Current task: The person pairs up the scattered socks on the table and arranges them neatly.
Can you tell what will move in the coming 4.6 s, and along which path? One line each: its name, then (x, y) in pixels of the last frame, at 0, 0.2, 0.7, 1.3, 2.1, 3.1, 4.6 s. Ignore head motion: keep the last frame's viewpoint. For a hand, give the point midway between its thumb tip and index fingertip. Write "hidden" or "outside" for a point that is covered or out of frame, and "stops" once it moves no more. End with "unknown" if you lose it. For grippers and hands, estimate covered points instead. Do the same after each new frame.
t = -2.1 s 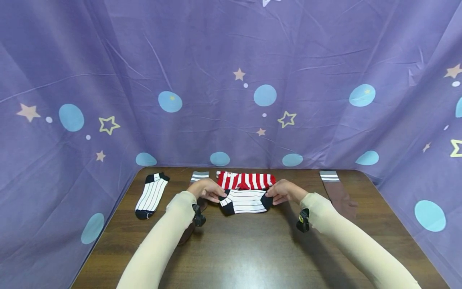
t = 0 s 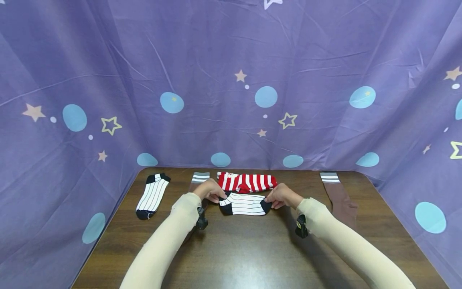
left hand: (219, 197) (219, 196) (219, 195) (219, 196) (219, 197) (216, 194) (139, 177)
right hand: (261, 202) (261, 202) (262, 201) (262, 200) (262, 201) (262, 196) (183, 190)

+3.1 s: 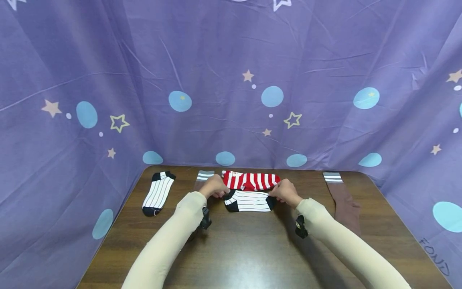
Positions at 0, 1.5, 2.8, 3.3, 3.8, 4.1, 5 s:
white pinstriped ankle sock: (158, 193) (158, 193) (158, 193) (166, 193) (170, 192) (172, 190) (182, 192)
left hand: (222, 192) (146, 175) (152, 188) (156, 193) (160, 192) (162, 190) (167, 183)
right hand: (266, 194) (189, 188) (171, 192) (173, 192) (167, 199) (167, 202) (182, 203)

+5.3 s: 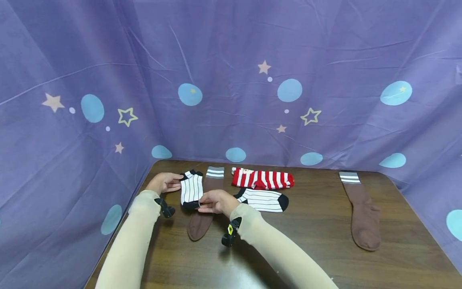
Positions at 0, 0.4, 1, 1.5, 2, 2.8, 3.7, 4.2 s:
white pinstriped ankle sock: (191, 189) (192, 188) (193, 186) (196, 185) (201, 183) (218, 173) (238, 170) (243, 176)
left hand: (177, 178) (176, 178) (173, 179) (178, 176) (179, 175) (193, 168) (212, 169) (214, 171)
right hand: (193, 201) (194, 197) (202, 191) (202, 192) (209, 189) (231, 176) (251, 171) (254, 172)

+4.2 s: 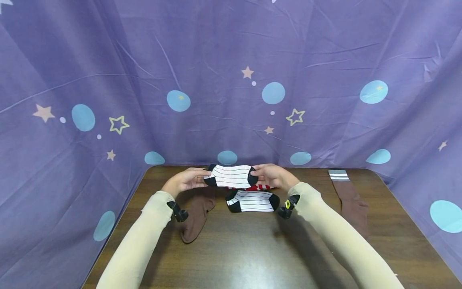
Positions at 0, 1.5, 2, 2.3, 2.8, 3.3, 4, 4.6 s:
white pinstriped ankle sock: (232, 177) (242, 179) (247, 179) (249, 179) (251, 181) (253, 184) (254, 187) (255, 192)
left hand: (206, 174) (220, 173) (221, 173) (223, 175) (225, 176) (226, 180) (227, 182) (228, 186)
right hand: (244, 172) (253, 169) (260, 171) (263, 172) (266, 175) (267, 177) (270, 181) (270, 185)

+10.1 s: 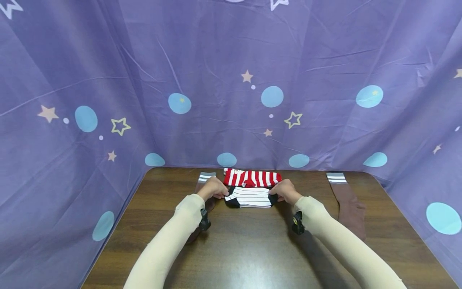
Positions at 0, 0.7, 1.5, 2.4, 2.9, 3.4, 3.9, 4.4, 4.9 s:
brown sock with striped cuff: (208, 205) (208, 205) (208, 205) (208, 205) (208, 205) (208, 205) (198, 205) stops
left hand: (223, 194) (222, 191) (206, 175) (194, 177) (193, 180) unknown
right hand: (267, 192) (268, 190) (240, 186) (209, 197) (206, 195) (206, 200) (201, 204) (198, 203) (198, 202)

